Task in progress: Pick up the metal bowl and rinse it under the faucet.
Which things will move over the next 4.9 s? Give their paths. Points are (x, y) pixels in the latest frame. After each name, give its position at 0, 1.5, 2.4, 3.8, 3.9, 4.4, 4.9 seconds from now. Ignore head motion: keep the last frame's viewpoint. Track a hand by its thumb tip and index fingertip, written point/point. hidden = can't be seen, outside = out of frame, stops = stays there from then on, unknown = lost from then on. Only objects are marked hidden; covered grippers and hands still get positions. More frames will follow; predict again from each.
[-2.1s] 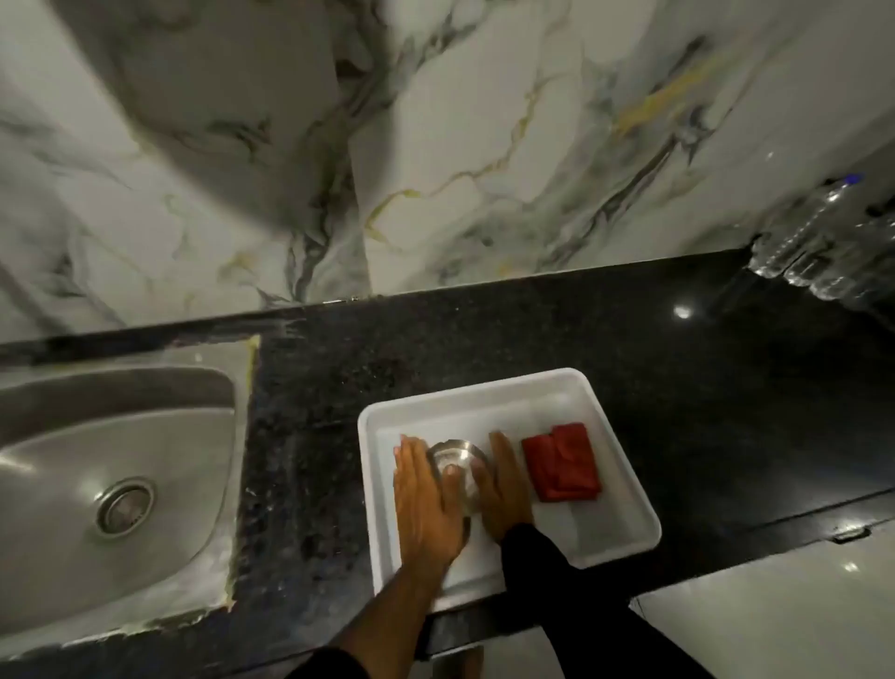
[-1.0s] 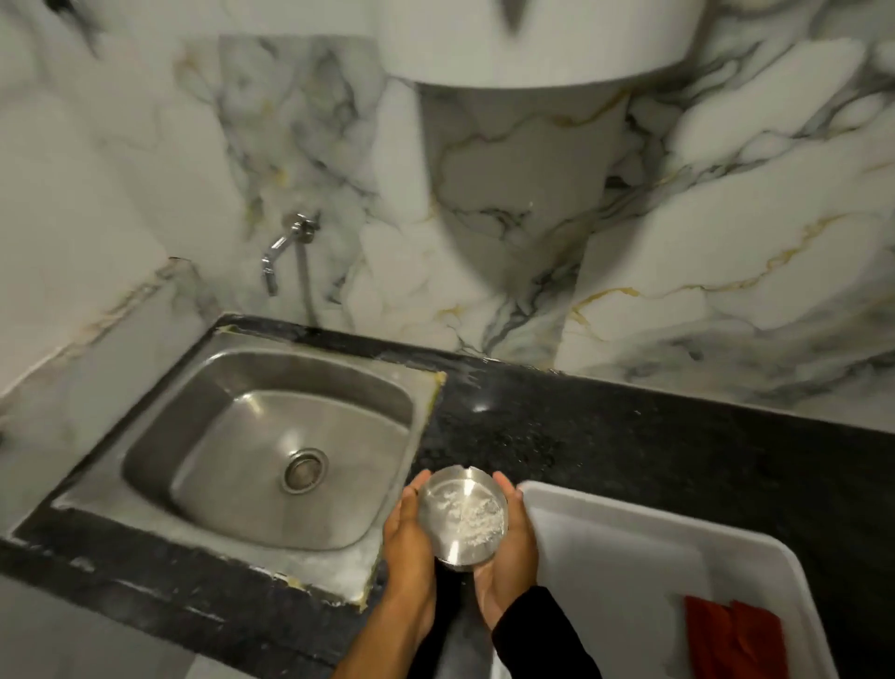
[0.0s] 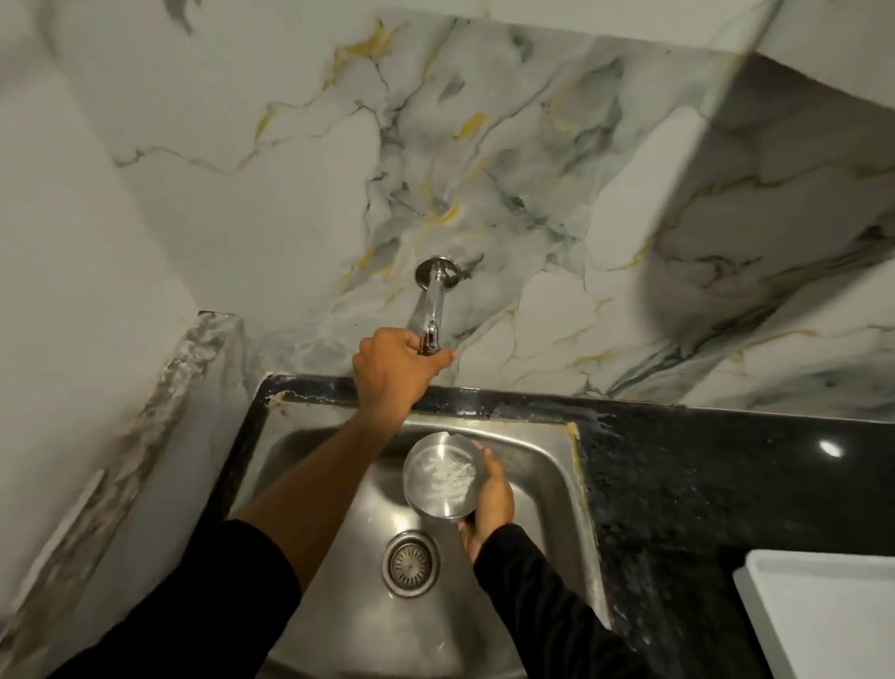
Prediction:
round metal bowl: (445, 476) (419, 457) (426, 464) (469, 481) (474, 489) (603, 565) outside
chrome faucet handle: (429, 337) (431, 343) (432, 344) (433, 341) (431, 339) (431, 356) (431, 356)
left hand: (456, 350)/(431, 364) (440, 365)/(445, 348) (439, 366)/(445, 350) (462, 352)/(423, 364) (461, 353)/(421, 364) (539, 507)/(554, 502) (876, 659)/(881, 640)
right hand: (478, 449)/(459, 454) (450, 438)/(439, 437) (458, 446)/(449, 441) (457, 496)/(454, 475) (464, 501)/(460, 481) (651, 532)/(637, 516) outside/(889, 648)

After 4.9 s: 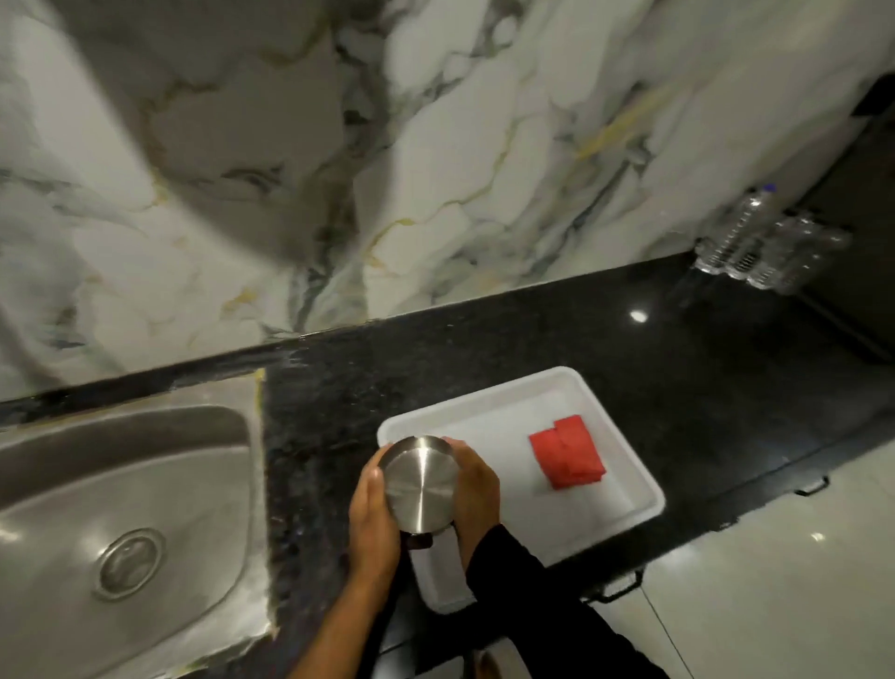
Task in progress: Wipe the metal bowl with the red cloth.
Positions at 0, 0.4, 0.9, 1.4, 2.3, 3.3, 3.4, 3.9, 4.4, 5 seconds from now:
round metal bowl: (421, 484) (496, 475) (488, 469) (371, 474) (7, 509) outside outside outside (2, 497) outside
red cloth: (566, 452) (559, 449) (555, 453) (505, 433) (22, 508) (26, 531) (27, 519) (42, 519) (23, 499) outside
left hand: (379, 465)/(399, 449) (448, 451)/(461, 434) (437, 446)/(454, 429) (315, 467)/(333, 441) outside outside outside outside outside outside
right hand: (449, 449)/(429, 452) (572, 448)/(592, 438) (565, 444)/(591, 444) (487, 433)/(493, 414) outside outside outside outside outside outside

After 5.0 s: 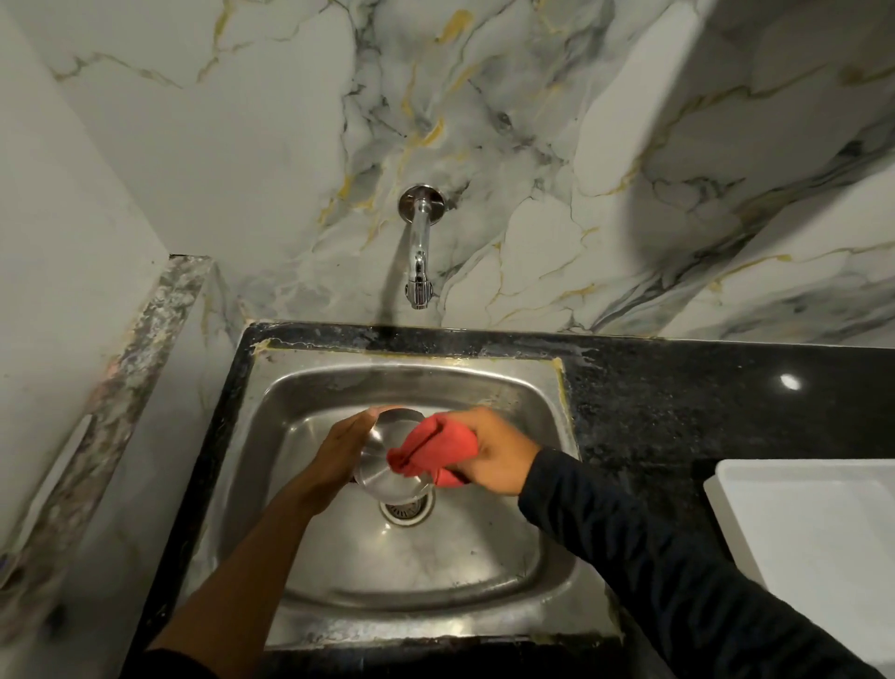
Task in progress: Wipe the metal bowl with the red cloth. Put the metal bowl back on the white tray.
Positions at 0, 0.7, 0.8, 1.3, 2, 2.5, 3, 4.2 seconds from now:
round metal bowl: (394, 456) (356, 421) (363, 414) (362, 397) (436, 420) (733, 547) (857, 595) (826, 559)
red cloth: (434, 448) (438, 415) (448, 392) (429, 410) (511, 499) outside outside outside
left hand: (371, 410)/(397, 422) (327, 399)/(346, 414) (329, 398)/(346, 408) (326, 403)/(340, 407) (414, 418)/(404, 410) (712, 537)/(692, 516) (829, 581)/(810, 555) (798, 550)/(808, 550)
right hand: (429, 463)/(407, 450) (436, 413)/(430, 397) (436, 400)/(425, 389) (413, 408)/(405, 402) (504, 498)/(499, 471) outside outside (855, 554)/(830, 549)

